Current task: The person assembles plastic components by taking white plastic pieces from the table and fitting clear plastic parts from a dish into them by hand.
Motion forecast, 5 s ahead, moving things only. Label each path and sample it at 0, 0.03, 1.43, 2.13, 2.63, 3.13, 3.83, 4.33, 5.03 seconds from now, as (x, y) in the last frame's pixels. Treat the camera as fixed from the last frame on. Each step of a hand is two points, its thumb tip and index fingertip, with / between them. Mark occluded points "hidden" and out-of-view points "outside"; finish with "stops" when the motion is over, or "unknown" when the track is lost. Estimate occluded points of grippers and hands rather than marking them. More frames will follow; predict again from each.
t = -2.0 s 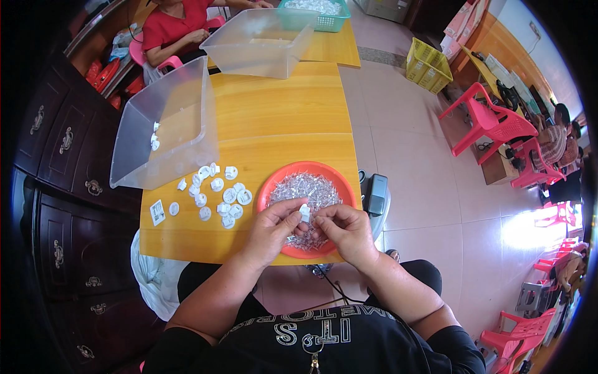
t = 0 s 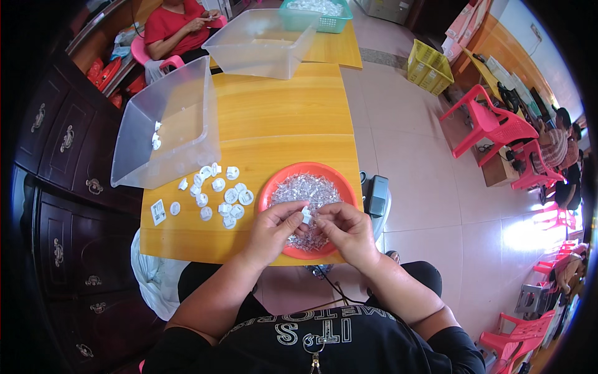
white round plastic piece: (306, 215) (307, 215) (170, 140) (181, 133) stops
white round plastic piece: hidden hidden (294, 220) (291, 204) (297, 202) (301, 206) (304, 210) stops
small clear plastic pin: hidden hidden hidden hidden (333, 215) (322, 211) (317, 216) stops
left hand: (301, 215)/(308, 204) (300, 214)/(307, 204) (174, 148)/(164, 136) (295, 212)/(294, 197) (294, 205)/(299, 191) (299, 211)/(303, 195) (302, 218)/(307, 194) (302, 221)/(312, 198) (301, 220)/(313, 198)
right hand: (319, 221)/(317, 217) (320, 221)/(318, 216) (317, 233)/(319, 225) (324, 220)/(327, 218) (330, 220)/(341, 226) (327, 216)/(329, 213) (322, 219)/(322, 214) (322, 221)/(321, 216) (324, 225)/(321, 220)

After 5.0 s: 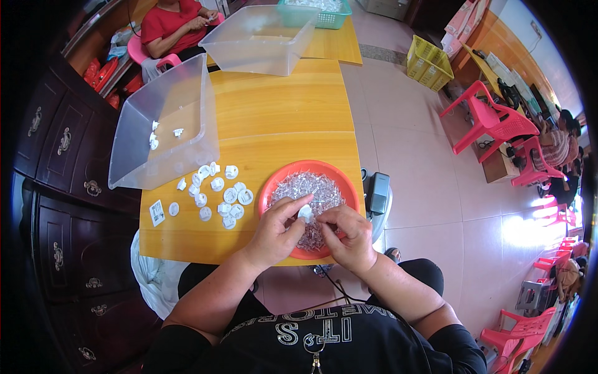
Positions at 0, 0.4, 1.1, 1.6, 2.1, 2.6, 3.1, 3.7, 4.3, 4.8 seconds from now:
white round plastic piece: (305, 213) (306, 215) (310, 214) (310, 216) (175, 143) hidden hidden hidden hidden hidden
white round plastic piece: (245, 196) (245, 196) (245, 196) (245, 196) (245, 196) (247, 197) (291, 194) (297, 199) stops
left hand: (301, 220)/(313, 197) (303, 222)/(314, 200) (303, 216)/(304, 207) (308, 218)/(306, 214) (167, 153)/(164, 144) (250, 200)/(247, 184) (291, 204)/(292, 184) (296, 208)/(300, 189) (291, 204)/(301, 188) (288, 200)/(298, 185)
right hand: (325, 225)/(322, 220) (325, 223)/(321, 218) (319, 226)/(320, 222) (318, 225)/(320, 222) (319, 228)/(318, 220) (320, 227)/(321, 222) (325, 221)/(325, 216) (328, 210)/(328, 203) (321, 207)/(328, 206) (323, 212)/(323, 209)

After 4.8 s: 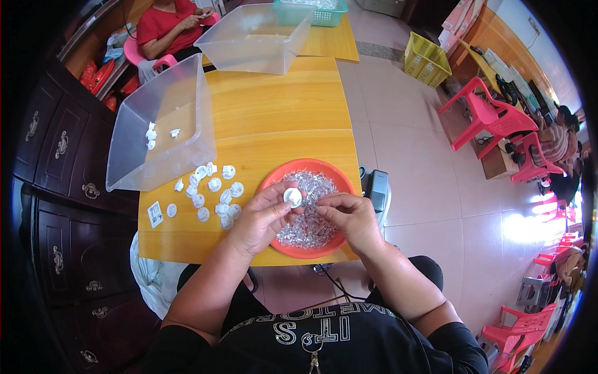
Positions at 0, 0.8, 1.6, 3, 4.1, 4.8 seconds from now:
white round plastic piece: (292, 197) (300, 208) (302, 209) (303, 210) stops
left hand: (285, 199)/(295, 184) (287, 205)/(302, 192) (292, 208)/(304, 194) (290, 207)/(304, 195) (299, 217)/(307, 199) (300, 218)/(308, 202)

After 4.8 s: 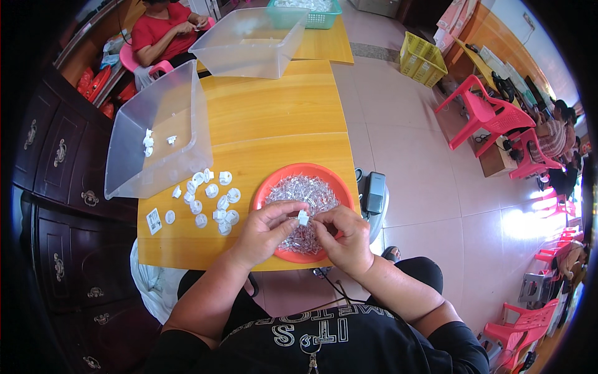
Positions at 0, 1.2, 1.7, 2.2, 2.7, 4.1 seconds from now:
left hand: (297, 223)/(305, 206) (297, 223)/(304, 206) (298, 225)/(303, 206) (168, 155)/(155, 141) (240, 223)/(228, 203) (230, 202)/(216, 190)
right hand: (317, 223)/(318, 221) (317, 224)/(315, 221) (315, 225)/(315, 220) (314, 231)/(314, 225) (315, 227)/(315, 223) (323, 241)/(321, 237)

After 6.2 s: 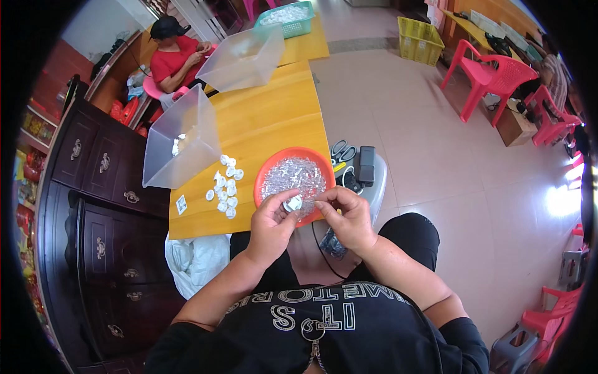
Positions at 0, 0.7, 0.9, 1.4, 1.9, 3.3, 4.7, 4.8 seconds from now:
white round plastic piece: (292, 203) (285, 210) (288, 209) (288, 209) (287, 210) (289, 211) (290, 210) (255, 183)
small clear plastic pin: (312, 201) (295, 210) (298, 209) (298, 208) (298, 209) (298, 210) hidden hidden
left hand: (298, 212)/(297, 191) (287, 218)/(283, 197) (291, 217)/(287, 197) (289, 217)/(288, 197) (289, 218)/(288, 198) (288, 220)/(292, 197) (284, 217)/(288, 197) (256, 193)/(252, 175)
right hand: (319, 204)/(319, 200) (301, 213)/(301, 210) (303, 212)/(304, 209) (304, 210)/(306, 210) (303, 210)/(306, 210) (305, 212)/(306, 209) (302, 210)/(300, 208) (306, 203)/(306, 206)

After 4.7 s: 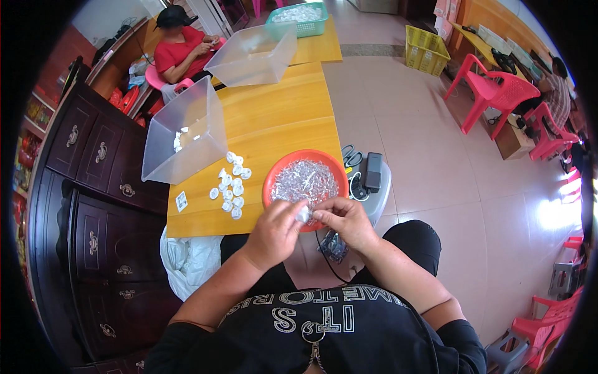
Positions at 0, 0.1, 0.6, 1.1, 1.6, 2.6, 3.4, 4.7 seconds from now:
white round plastic piece: (304, 214) (269, 185) hidden hidden hidden hidden hidden hidden
white round plastic piece: hidden hidden hidden (236, 184) (278, 193) (300, 203) stops
small clear plastic pin: hidden hidden hidden hidden (314, 192) (308, 204) stops
left hand: (297, 221)/(304, 200) (270, 195)/(266, 175) (199, 153)/(190, 138) (240, 186)/(236, 176) (278, 196)/(277, 186) (304, 211)/(301, 192) stops
right hand: (315, 215)/(313, 212) (319, 208)/(318, 210) (323, 213)/(322, 205) (314, 206)/(320, 206) (319, 198)/(318, 191) (315, 207)/(312, 202) stops

